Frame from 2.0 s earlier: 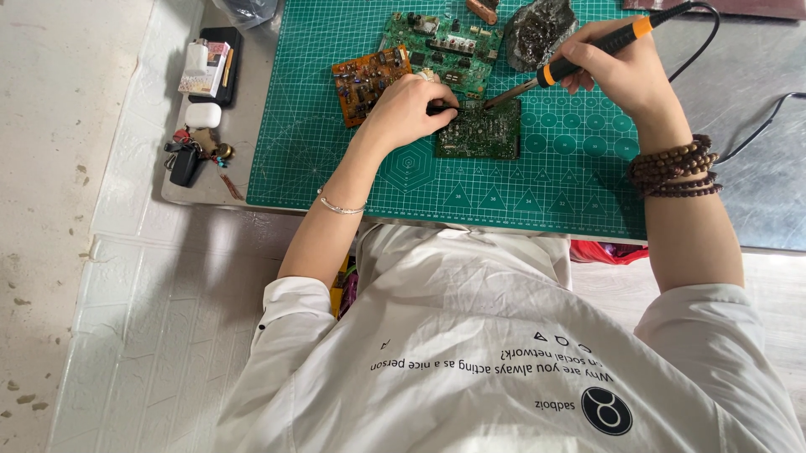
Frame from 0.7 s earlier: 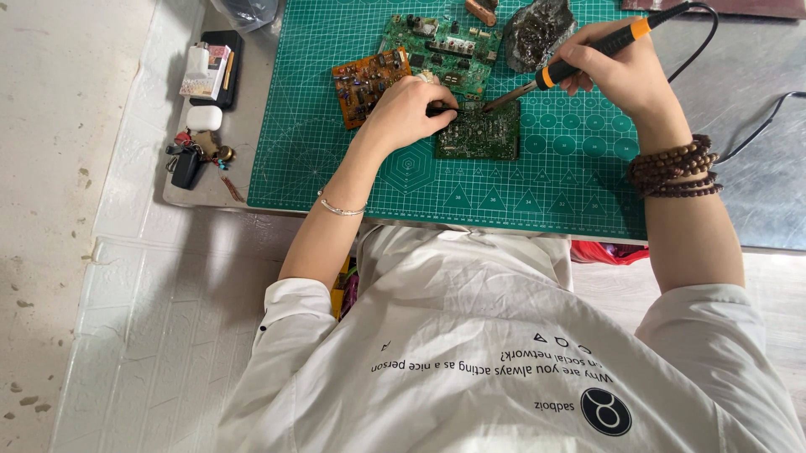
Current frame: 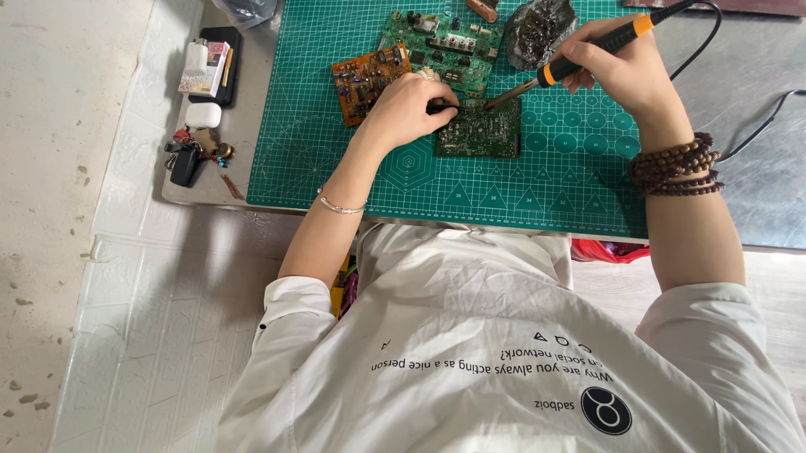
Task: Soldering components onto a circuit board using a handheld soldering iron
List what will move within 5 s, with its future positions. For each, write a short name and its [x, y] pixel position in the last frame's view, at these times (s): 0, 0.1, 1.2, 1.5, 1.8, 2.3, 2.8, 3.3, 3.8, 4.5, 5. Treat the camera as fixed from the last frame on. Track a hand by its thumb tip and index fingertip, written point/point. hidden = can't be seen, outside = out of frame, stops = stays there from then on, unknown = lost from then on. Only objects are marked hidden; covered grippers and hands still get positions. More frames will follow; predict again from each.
right hand: [565, 44]/[555, 58] [565, 43]/[555, 58] [566, 43]/[556, 58] [566, 42]/[555, 55] [566, 43]/[557, 58] [567, 42]/[557, 57] [566, 43]/[555, 59] [563, 43]/[554, 61] [565, 37]/[555, 58] [565, 36]/[555, 53] [593, 18]/[579, 38]

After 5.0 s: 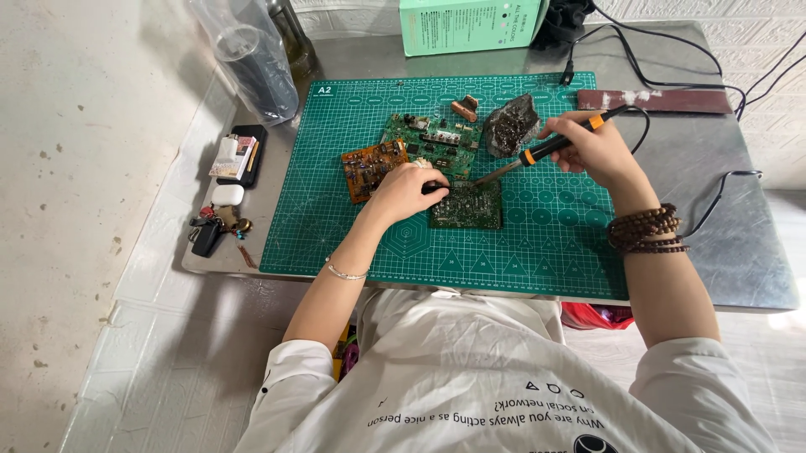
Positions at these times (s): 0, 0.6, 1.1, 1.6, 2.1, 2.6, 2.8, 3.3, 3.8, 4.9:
left hand: [445, 194]/[447, 190] [444, 192]/[447, 191] [444, 193]/[445, 191] [444, 194]/[445, 193] [447, 187]/[450, 186] [472, 210]/[476, 145] [480, 253]/[480, 156] [493, 231]/[539, 220] [493, 269]/[524, 238] [500, 277]/[502, 260]
right hand: [549, 123]/[540, 136] [544, 135]/[535, 160] [539, 127]/[537, 163] [550, 138]/[559, 161] [558, 130]/[573, 149] [505, 162]/[500, 119] [462, 218]/[449, 181] [456, 242]/[428, 236] [509, 226]/[492, 226] [463, 270]/[424, 295]

